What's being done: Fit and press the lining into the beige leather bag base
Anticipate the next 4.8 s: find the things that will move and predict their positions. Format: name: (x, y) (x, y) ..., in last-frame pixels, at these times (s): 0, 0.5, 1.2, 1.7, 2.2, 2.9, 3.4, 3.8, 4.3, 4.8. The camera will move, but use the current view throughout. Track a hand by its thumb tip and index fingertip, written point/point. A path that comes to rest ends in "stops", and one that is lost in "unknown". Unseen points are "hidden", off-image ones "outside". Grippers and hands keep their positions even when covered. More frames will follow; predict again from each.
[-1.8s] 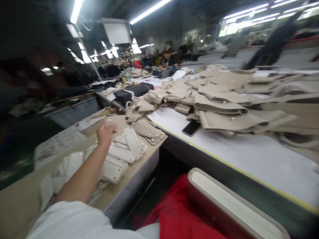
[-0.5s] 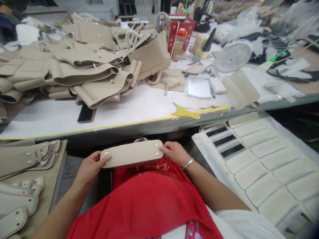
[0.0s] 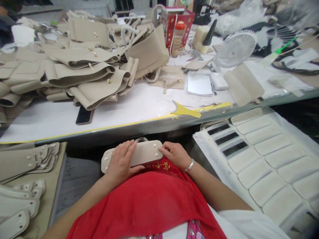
beige studded oval base panel: (138, 154) (141, 152) (128, 153) (128, 153) (128, 153) (131, 154) stops
left hand: (139, 164)/(135, 143) (141, 163)/(142, 142) (157, 161)/(155, 140) (158, 158)/(157, 140) (159, 158)/(156, 140) (100, 158)/(100, 164) (100, 156)/(99, 163) (98, 156)/(99, 162) (100, 156)/(100, 163) (100, 158)/(98, 163)
right hand: (160, 149)/(164, 153) (161, 147)/(164, 152) (160, 147)/(164, 152) (160, 148)/(165, 152) (159, 147)/(165, 152) (155, 148)/(162, 154) (154, 148)/(162, 154) (153, 149)/(161, 154) (151, 148)/(161, 150) (102, 169)/(102, 152)

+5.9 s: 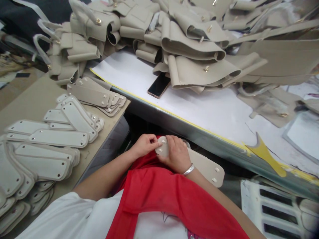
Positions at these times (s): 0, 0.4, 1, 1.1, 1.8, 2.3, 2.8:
beige studded oval base panel: (194, 163) (195, 162) (186, 158) (188, 161) (187, 161) (187, 160) (188, 163)
left hand: (162, 143)/(157, 146) (163, 142)/(156, 145) (178, 163)/(187, 142) (179, 171)/(189, 146) (179, 170)/(185, 149) (185, 158)/(184, 148) (169, 149)/(170, 141)
right hand: (159, 153)/(166, 137) (160, 152)/(165, 137) (188, 176)/(196, 152) (188, 175)/(195, 152) (189, 176)/(196, 155) (193, 160)/(194, 153) (221, 178)/(214, 171)

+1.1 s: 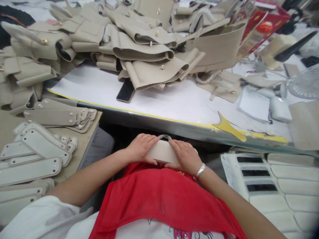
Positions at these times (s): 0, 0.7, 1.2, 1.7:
left hand: (156, 163)/(160, 139) (158, 163)/(159, 142) (159, 150)/(159, 141) (143, 146)/(145, 139)
right hand: (165, 165)/(168, 142) (166, 165)/(170, 144) (167, 150)/(168, 143) (193, 158)/(189, 154)

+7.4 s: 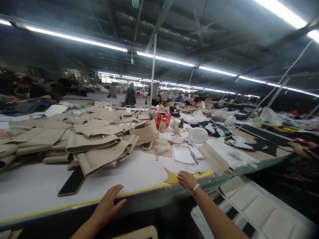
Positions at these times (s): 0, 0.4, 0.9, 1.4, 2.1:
beige leather bag body with gold clasp: (160, 149) (158, 144) (155, 138) (141, 164) (123, 209)
left hand: (123, 198)/(123, 187) (125, 186)/(123, 173) (125, 186)/(122, 174) (118, 168)/(108, 156) (105, 196)/(116, 192)

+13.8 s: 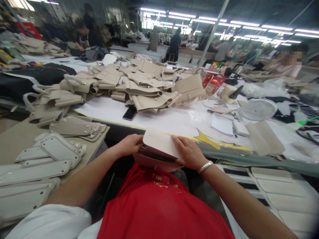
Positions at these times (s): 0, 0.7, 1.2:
cream lining insert with oval base: (160, 144) (152, 153) (163, 155)
left hand: (142, 144)/(146, 140) (139, 149)/(137, 136) (161, 164)/(159, 155)
right hand: (176, 158)/(173, 136) (162, 164)/(157, 149) (178, 147)/(174, 141)

